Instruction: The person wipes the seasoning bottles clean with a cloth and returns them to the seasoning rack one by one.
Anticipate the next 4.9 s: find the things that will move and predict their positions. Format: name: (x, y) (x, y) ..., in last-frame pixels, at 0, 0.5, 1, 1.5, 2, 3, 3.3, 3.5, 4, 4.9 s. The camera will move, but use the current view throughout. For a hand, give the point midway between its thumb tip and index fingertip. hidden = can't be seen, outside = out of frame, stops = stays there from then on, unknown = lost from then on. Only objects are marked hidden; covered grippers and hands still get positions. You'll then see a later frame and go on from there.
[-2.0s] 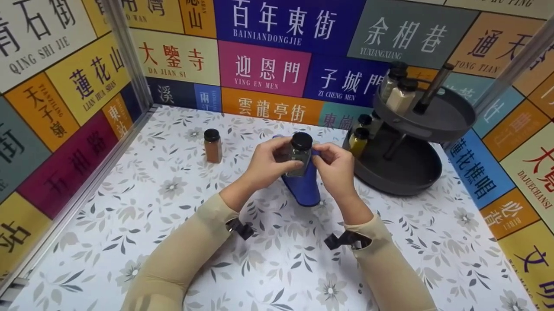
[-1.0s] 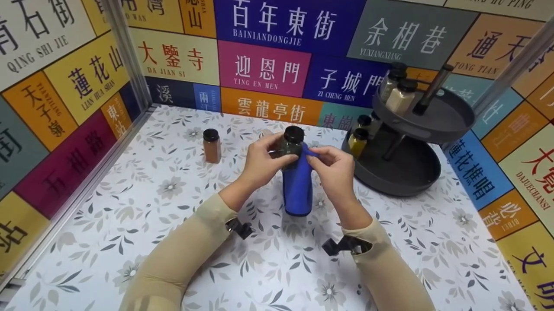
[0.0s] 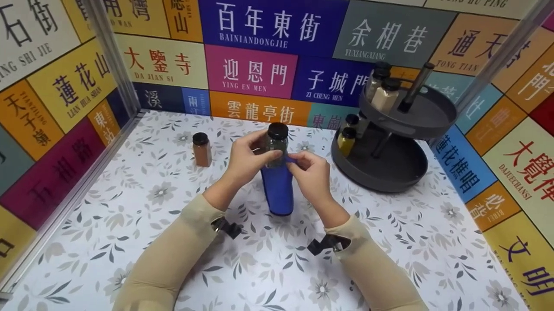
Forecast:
green herb spice jar with black lid: (276, 145) (285, 153) (277, 148) (282, 152) (286, 156) (285, 156) (288, 160) (288, 158) (289, 160) (286, 155)
blue cloth: (278, 186) (293, 180) (278, 186) (292, 183) (292, 183) (297, 177) (300, 177) (299, 177) (300, 180) (295, 184)
left hand: (283, 136) (291, 145) (283, 138) (290, 143) (294, 147) (294, 146) (297, 151) (296, 149) (296, 151) (295, 146)
right hand: (293, 155) (304, 146) (291, 156) (301, 149) (303, 147) (306, 144) (308, 142) (307, 144) (307, 144) (304, 148)

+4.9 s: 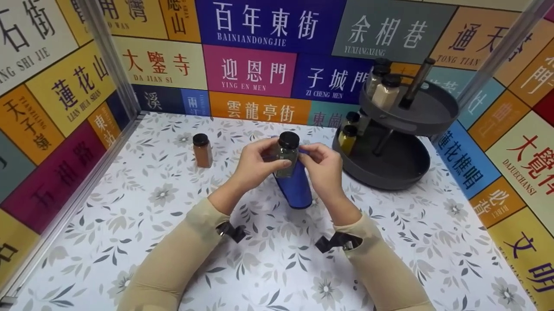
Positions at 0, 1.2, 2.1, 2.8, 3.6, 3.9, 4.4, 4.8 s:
green herb spice jar with black lid: (287, 155) (284, 154) (281, 151) (284, 153) (275, 154) (273, 167) (271, 172) (272, 173)
blue cloth: (296, 183) (300, 172) (296, 175) (300, 170) (309, 167) (320, 161) (316, 162) (311, 166)
left hand: (295, 146) (293, 145) (289, 141) (292, 143) (282, 148) (277, 161) (276, 163) (276, 166)
right hand: (304, 147) (305, 145) (301, 149) (305, 145) (325, 139) (340, 132) (337, 132) (332, 135)

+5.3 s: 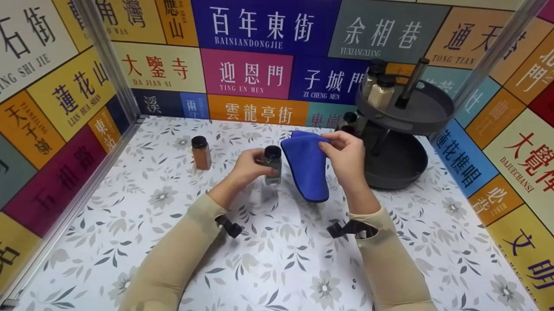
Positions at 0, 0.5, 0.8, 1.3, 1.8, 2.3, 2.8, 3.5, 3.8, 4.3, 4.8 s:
green herb spice jar with black lid: (273, 165) (281, 163) (279, 160) (279, 160) (278, 160) (277, 159) (282, 162) (277, 156) (274, 153) (276, 155) (272, 152)
blue cloth: (306, 165) (296, 175) (293, 174) (294, 181) (291, 180) (291, 180) (295, 181) (291, 179) (284, 187) (289, 170) (286, 187)
left hand: (280, 163) (291, 159) (288, 155) (291, 152) (290, 154) (290, 154) (293, 156) (289, 150) (285, 148) (287, 148) (284, 144)
right hand: (325, 136) (303, 144) (298, 147) (298, 146) (298, 148) (298, 149) (300, 148) (297, 151) (293, 155) stops

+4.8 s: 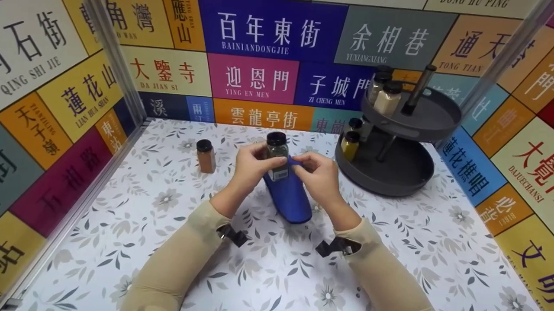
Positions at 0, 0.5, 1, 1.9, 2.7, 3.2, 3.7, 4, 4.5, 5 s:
green herb spice jar with black lid: (277, 156) (272, 152) (288, 167) (272, 150) (282, 163) (273, 151) (288, 171) (280, 159) (280, 159) (285, 164)
blue cloth: (290, 192) (283, 193) (301, 178) (283, 195) (291, 192) (286, 194) (304, 180) (288, 192) (293, 189) (293, 192)
left hand: (289, 149) (283, 144) (296, 163) (283, 144) (293, 158) (284, 144) (299, 164) (291, 155) (291, 153) (297, 158)
right hand: (298, 158) (293, 162) (308, 150) (294, 164) (301, 156) (294, 161) (309, 148) (298, 157) (302, 154) (303, 153)

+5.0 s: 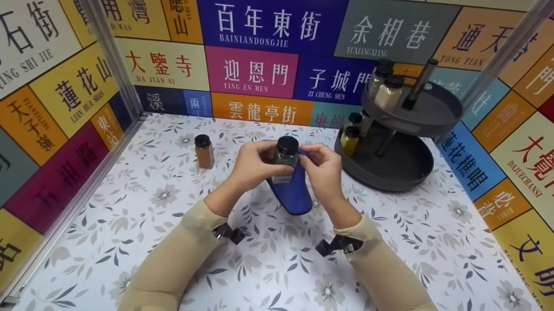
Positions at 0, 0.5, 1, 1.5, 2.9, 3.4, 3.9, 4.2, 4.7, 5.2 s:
green herb spice jar with black lid: (285, 160) (274, 145) (287, 159) (279, 151) (276, 172) (281, 154) (293, 160) (289, 157) (276, 147) (283, 151)
blue cloth: (293, 187) (283, 189) (302, 174) (288, 190) (313, 166) (313, 163) (309, 179) (302, 178) (291, 180) (302, 187)
left hand: (297, 154) (285, 137) (297, 153) (290, 145) (279, 169) (288, 150) (302, 151) (297, 149) (285, 138) (292, 143)
right hand: (303, 149) (296, 155) (311, 144) (302, 151) (336, 133) (332, 133) (312, 142) (308, 146) (296, 155) (303, 150)

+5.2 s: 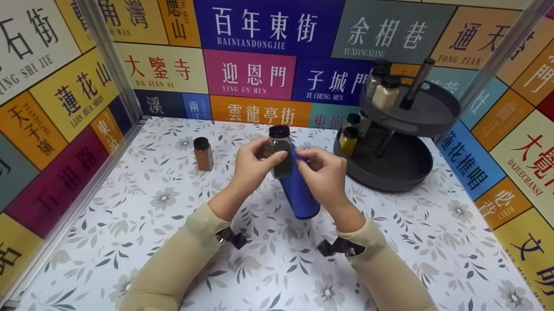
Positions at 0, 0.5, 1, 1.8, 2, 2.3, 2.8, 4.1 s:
green herb spice jar with black lid: (280, 152) (283, 155) (268, 143) (286, 159) (276, 149) (274, 146) stops
blue cloth: (299, 188) (294, 178) (279, 186) (294, 185) (286, 190) (279, 192) (285, 190) (291, 191)
left hand: (289, 144) (291, 147) (277, 134) (295, 151) (285, 141) (282, 137) stops
right hand: (301, 151) (300, 150) (290, 160) (305, 150) (295, 157) (292, 159) (298, 154) (299, 154)

